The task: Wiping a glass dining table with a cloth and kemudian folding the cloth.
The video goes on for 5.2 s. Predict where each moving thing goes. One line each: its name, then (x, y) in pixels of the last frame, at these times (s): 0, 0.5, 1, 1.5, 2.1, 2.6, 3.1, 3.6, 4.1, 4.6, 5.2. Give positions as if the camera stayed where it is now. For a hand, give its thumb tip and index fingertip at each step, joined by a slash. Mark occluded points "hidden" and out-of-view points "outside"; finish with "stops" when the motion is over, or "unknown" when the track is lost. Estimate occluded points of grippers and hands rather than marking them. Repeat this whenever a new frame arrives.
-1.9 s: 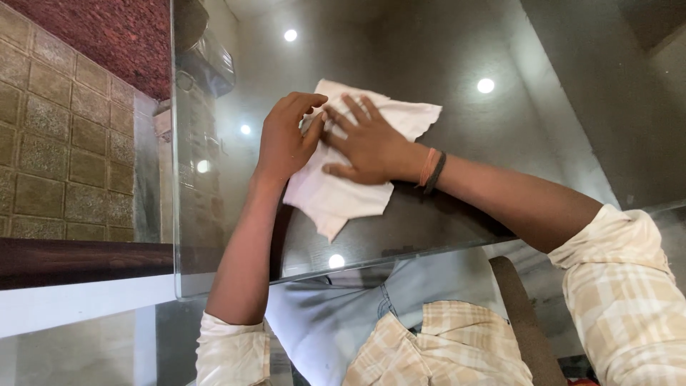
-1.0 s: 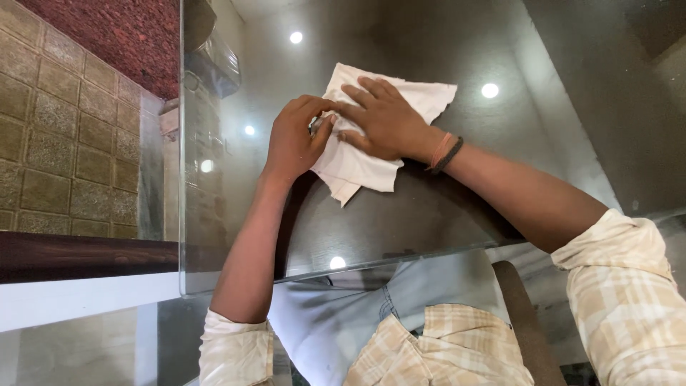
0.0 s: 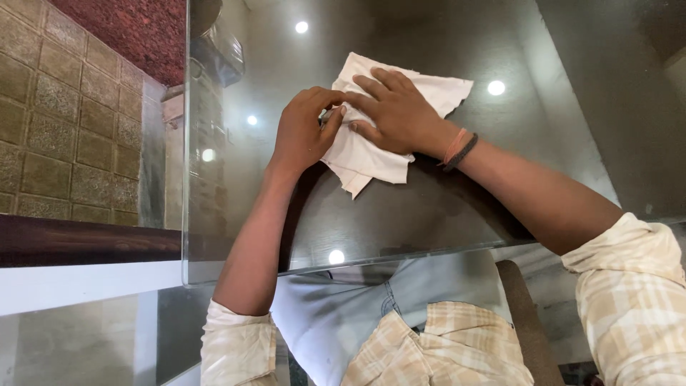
white cleaning cloth: (386, 120) (366, 162) (382, 120) (364, 162) (369, 142) (360, 156) (365, 141) (370, 126) (372, 131) (371, 138) (371, 143)
right hand: (354, 127)/(344, 92) (339, 176)/(330, 141) (349, 129)/(340, 90) (338, 177)/(325, 146) (339, 151)/(339, 114) (335, 165)/(328, 134) (337, 151)/(336, 112) (340, 135)/(339, 98) (341, 140)/(341, 102) (345, 148)/(343, 119) (340, 154)/(340, 120)

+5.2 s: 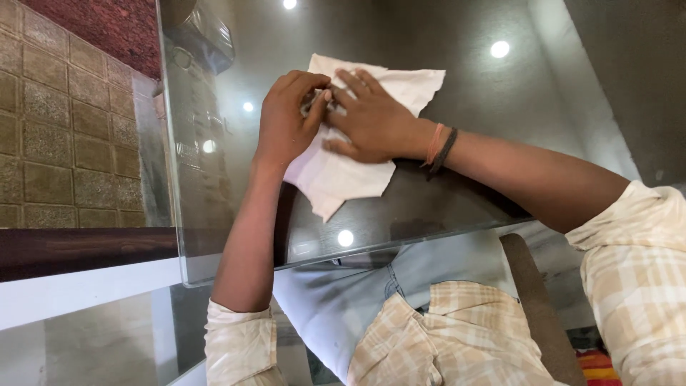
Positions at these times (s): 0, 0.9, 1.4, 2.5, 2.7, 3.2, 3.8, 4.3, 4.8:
white cleaning cloth: (359, 131) (369, 110) (354, 149) (348, 196) (342, 183) (344, 180) (342, 170) (350, 173) (344, 160)
right hand: (327, 145)/(325, 109) (332, 124)/(329, 89) (324, 165)/(315, 129) (327, 228)/(296, 212) (321, 200)/(296, 173) (324, 199)/(294, 186) (316, 184)/(303, 151) (330, 197)/(296, 180) (318, 172)/(311, 141)

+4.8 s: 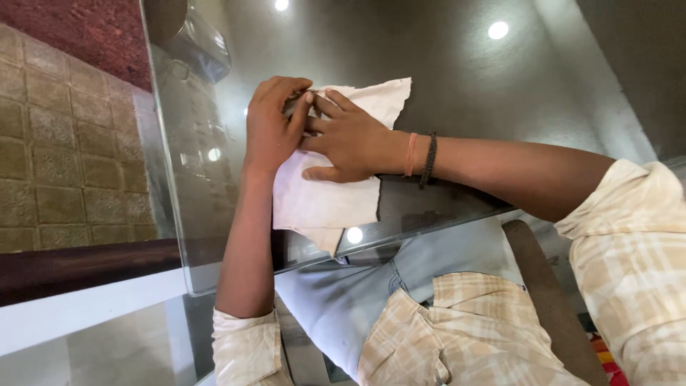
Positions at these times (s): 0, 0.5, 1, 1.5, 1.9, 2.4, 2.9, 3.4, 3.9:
white cleaning cloth: (334, 161) (340, 160) (347, 158) (377, 92) (384, 76) (381, 76) (389, 62) (355, 87) (341, 86)
left hand: (305, 93)/(306, 84) (305, 91)/(303, 84) (297, 92)/(297, 85) (316, 94)/(313, 82) (355, 119)/(333, 81) (348, 128)/(343, 109) (331, 105)/(327, 99) (285, 76)/(284, 81) (280, 78)/(282, 84)
right hand: (309, 175)/(300, 144) (319, 176)/(296, 140) (325, 175)/(302, 140) (342, 102)/(348, 56) (346, 84)/(348, 44) (344, 87)/(348, 45) (343, 78)/(346, 56) (351, 74)/(348, 58) (348, 89)/(349, 79)

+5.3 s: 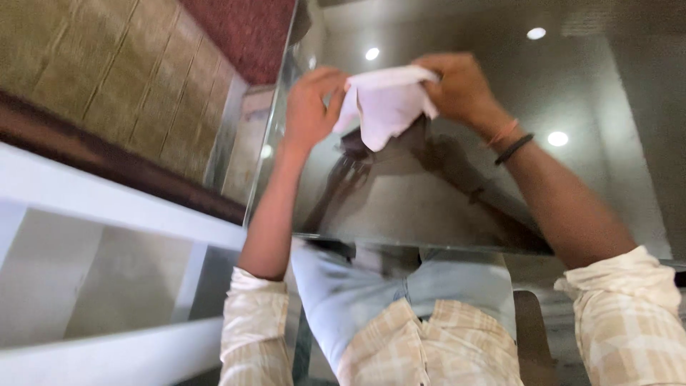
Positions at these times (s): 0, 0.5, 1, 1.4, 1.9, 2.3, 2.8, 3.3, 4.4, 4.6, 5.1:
white cleaning cloth: (386, 102) (354, 187) (321, 274) (335, 316) (333, 373) (320, 354) (325, 378) (338, 350) (489, 251) (482, 248) (443, 135)

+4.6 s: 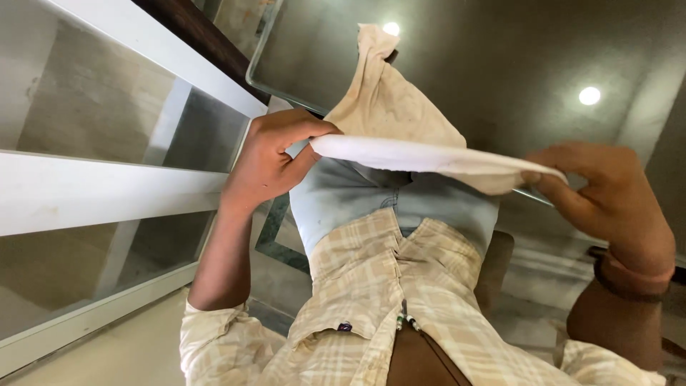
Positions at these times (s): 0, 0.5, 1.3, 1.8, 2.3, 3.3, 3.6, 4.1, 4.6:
white cleaning cloth: (402, 127) (424, 19) (468, 85) (458, 76) (447, 51) (450, 58) (462, 47) (453, 57) (452, 80)
left hand: (323, 145)/(333, 131) outside (382, 115)/(393, 108) (378, 103)/(384, 101) (369, 33)/(368, 26) (390, 5)/(386, 5) outside (381, 58)/(377, 54) (370, 109)/(373, 107)

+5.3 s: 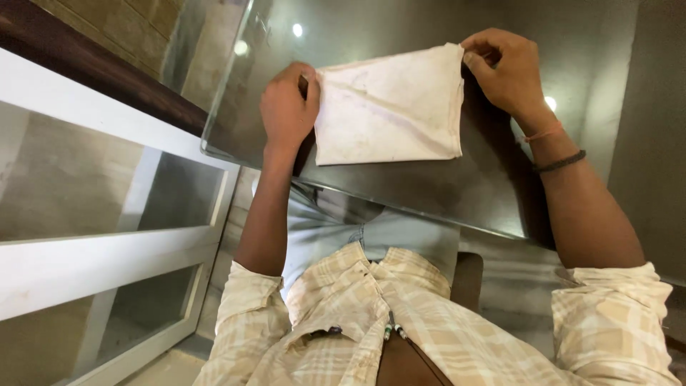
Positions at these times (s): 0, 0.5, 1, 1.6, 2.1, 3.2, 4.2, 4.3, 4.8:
white cleaning cloth: (390, 109) (393, 104) (396, 104) (405, 99) (401, 97) (366, 87) stops
left hand: (315, 76)/(309, 73) (322, 81)/(313, 73) (435, 189)/(435, 153) (420, 177)/(417, 135) (372, 120)/(360, 80) (338, 111)/(322, 74) (339, 108)/(316, 68) (340, 111)/(316, 68) (343, 115)/(322, 71)
right hand: (466, 55)/(465, 48) (452, 77)/(456, 74) (463, 77)/(465, 62) (470, 61)/(477, 49) (464, 63)/(470, 64) (422, 138)/(429, 129) (424, 111)/(428, 91) (429, 107)/(430, 87) (408, 135)/(403, 94)

